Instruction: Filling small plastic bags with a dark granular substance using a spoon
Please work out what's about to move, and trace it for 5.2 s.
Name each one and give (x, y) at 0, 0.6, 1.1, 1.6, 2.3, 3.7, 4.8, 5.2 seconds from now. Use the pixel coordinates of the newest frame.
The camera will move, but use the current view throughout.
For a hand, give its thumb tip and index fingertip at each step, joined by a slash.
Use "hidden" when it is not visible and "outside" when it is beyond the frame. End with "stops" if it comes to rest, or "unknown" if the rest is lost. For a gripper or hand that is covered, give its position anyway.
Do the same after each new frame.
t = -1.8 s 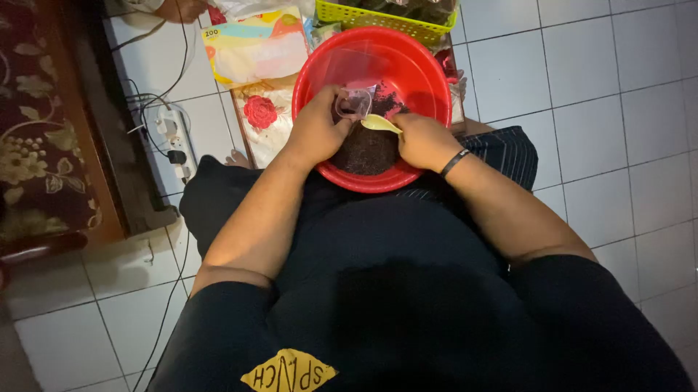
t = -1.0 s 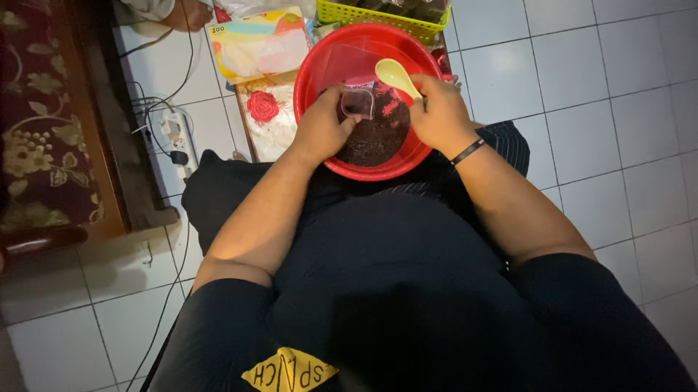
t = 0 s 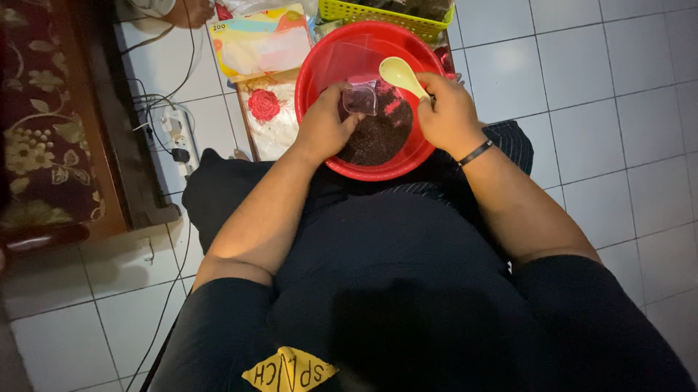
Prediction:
pale yellow plastic spoon: (404, 77) (380, 132) (405, 75) (380, 128) (400, 89) (383, 118) (381, 119) (394, 109)
small clear plastic bag: (359, 101) (359, 100) (362, 100) (359, 102) (359, 103) (355, 115) (355, 105) (358, 107)
left hand: (359, 116)/(351, 88) (361, 116)/(348, 86) (362, 123)/(348, 84) (362, 119)/(349, 85) (365, 119)/(349, 83) (352, 107)/(349, 96) (357, 98)/(355, 90) (355, 95)/(352, 90)
right hand: (424, 98)/(413, 77) (393, 136)/(387, 128) (426, 95)/(417, 74) (388, 136)/(386, 127) (416, 106)/(409, 86) (396, 125)/(389, 115) (393, 130)/(382, 120) (414, 118)/(402, 105)

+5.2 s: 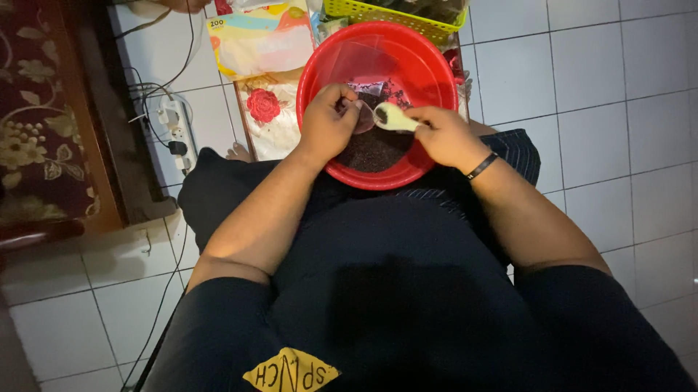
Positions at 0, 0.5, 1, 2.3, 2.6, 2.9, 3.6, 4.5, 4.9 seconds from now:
pale yellow plastic spoon: (398, 119) (404, 99) (381, 145) hidden (380, 118) (380, 117) (375, 116) (375, 114) (393, 117)
left hand: (358, 104)/(355, 99) (356, 109)/(351, 96) (356, 120)/(354, 108) outside outside outside outside outside (370, 132)/(370, 121)
right hand: (419, 129)/(407, 115) (423, 126)/(408, 106) (394, 154)/(384, 147) (376, 129)/(382, 123) (382, 113)/(387, 109) (391, 122)/(393, 117) (393, 118)/(391, 112) (389, 119)/(385, 111) (405, 124)/(404, 111)

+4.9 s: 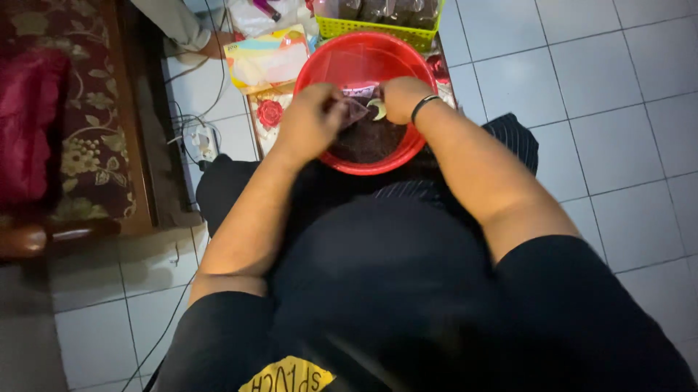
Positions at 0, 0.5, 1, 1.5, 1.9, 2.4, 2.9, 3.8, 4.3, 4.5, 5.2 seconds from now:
pale yellow plastic spoon: (378, 109) (377, 119) (388, 84) (386, 89) (369, 129) (369, 85) (367, 125) (381, 77) (366, 133) (380, 106) (382, 99)
left hand: (344, 107)/(343, 97) (332, 122)/(330, 107) (340, 110)/(341, 108) (336, 111)/(337, 111) (335, 110)/(335, 109) (336, 110)/(335, 108) (337, 110)/(337, 109) (337, 110)/(335, 108) stops
right hand: (389, 113)/(388, 103) (389, 121)/(386, 113) (403, 96)/(400, 77) (398, 98)/(395, 85) (383, 136)/(378, 129) (385, 97)/(377, 82) (377, 129)/(372, 123) (397, 89)/(390, 74) (377, 134)/(371, 127) (393, 111)/(388, 100) (398, 107)/(392, 97)

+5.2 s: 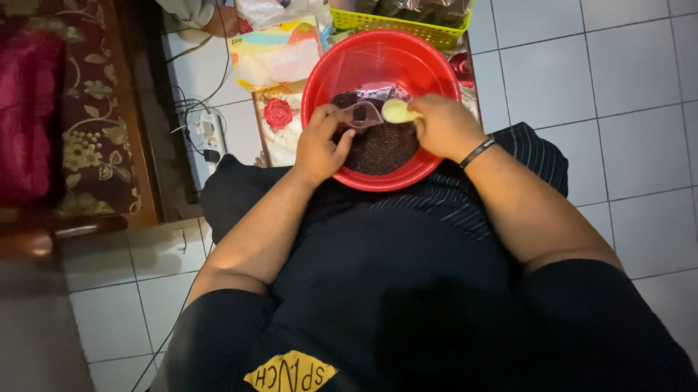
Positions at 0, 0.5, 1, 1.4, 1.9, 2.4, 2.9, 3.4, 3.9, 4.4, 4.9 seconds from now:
pale yellow plastic spoon: (401, 112) (386, 146) (407, 127) (396, 104) (398, 125) (388, 143) (387, 149) (400, 98) (400, 128) (404, 122) (396, 129)
left hand: (353, 130)/(350, 120) (359, 133)/(354, 121) (360, 134)/(364, 115) (348, 134)/(358, 122) (374, 140)/(364, 126) (352, 136)/(358, 122) (343, 121)/(349, 122) (362, 125)/(358, 120) (372, 134)/(361, 117) (362, 125)/(361, 120) (349, 128)/(359, 123)
right hand: (418, 122)/(412, 110) (400, 147)/(396, 140) (423, 132)/(418, 119) (415, 120)/(407, 108) (413, 130)/(406, 122) (402, 141)/(398, 135) (400, 146)/(395, 141) (418, 111)/(412, 94) (416, 135)/(409, 127) (418, 124)/(414, 115) (409, 130)/(403, 122)

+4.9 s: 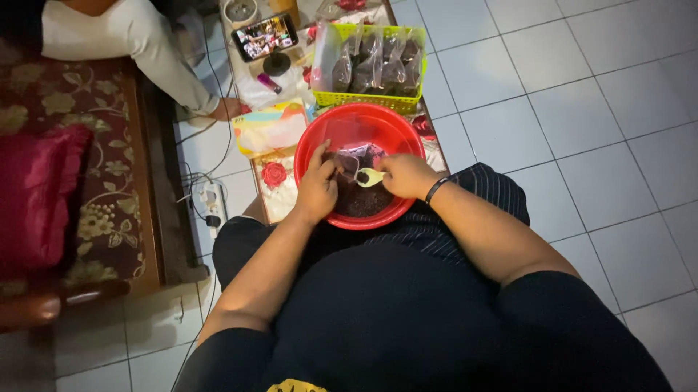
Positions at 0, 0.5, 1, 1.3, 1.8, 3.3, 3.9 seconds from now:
pale yellow plastic spoon: (373, 176) (370, 184) (369, 188) (370, 189) (370, 182) (376, 161) (371, 180)
left hand: (333, 177)/(340, 172) (363, 191)/(347, 157) (365, 188)/(339, 146) (371, 186)/(349, 147) (353, 176)/(334, 150) (357, 187)/(336, 150) (357, 187)/(336, 149)
right hand: (384, 176)/(379, 170) (375, 185)/(370, 175) (374, 185)/(372, 178) (374, 186)/(372, 181) (379, 182)/(374, 176) (393, 166)/(386, 161) (387, 177)/(382, 175)

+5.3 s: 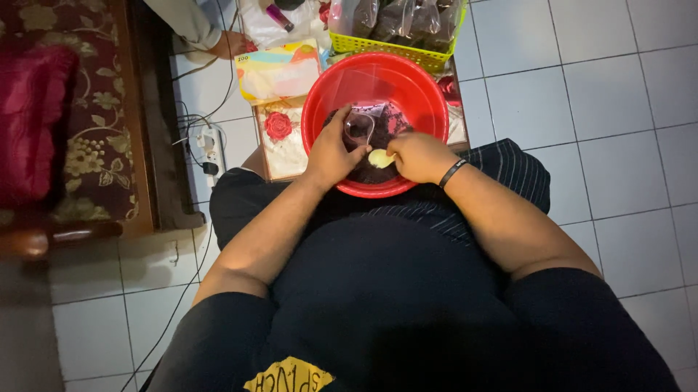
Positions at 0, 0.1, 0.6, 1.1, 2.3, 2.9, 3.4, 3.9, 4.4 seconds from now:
pale yellow plastic spoon: (384, 158) (383, 163) (394, 111) (387, 155) (382, 125) (389, 144) (400, 111) (386, 154) (400, 109)
right hand: (396, 157)/(392, 157) (393, 160)/(389, 159) (417, 120)/(407, 114) (397, 154)/(393, 153) (396, 133)/(391, 127) (409, 146)/(399, 144) (417, 119)/(411, 113) (405, 155)/(396, 152) (422, 115)/(414, 110)

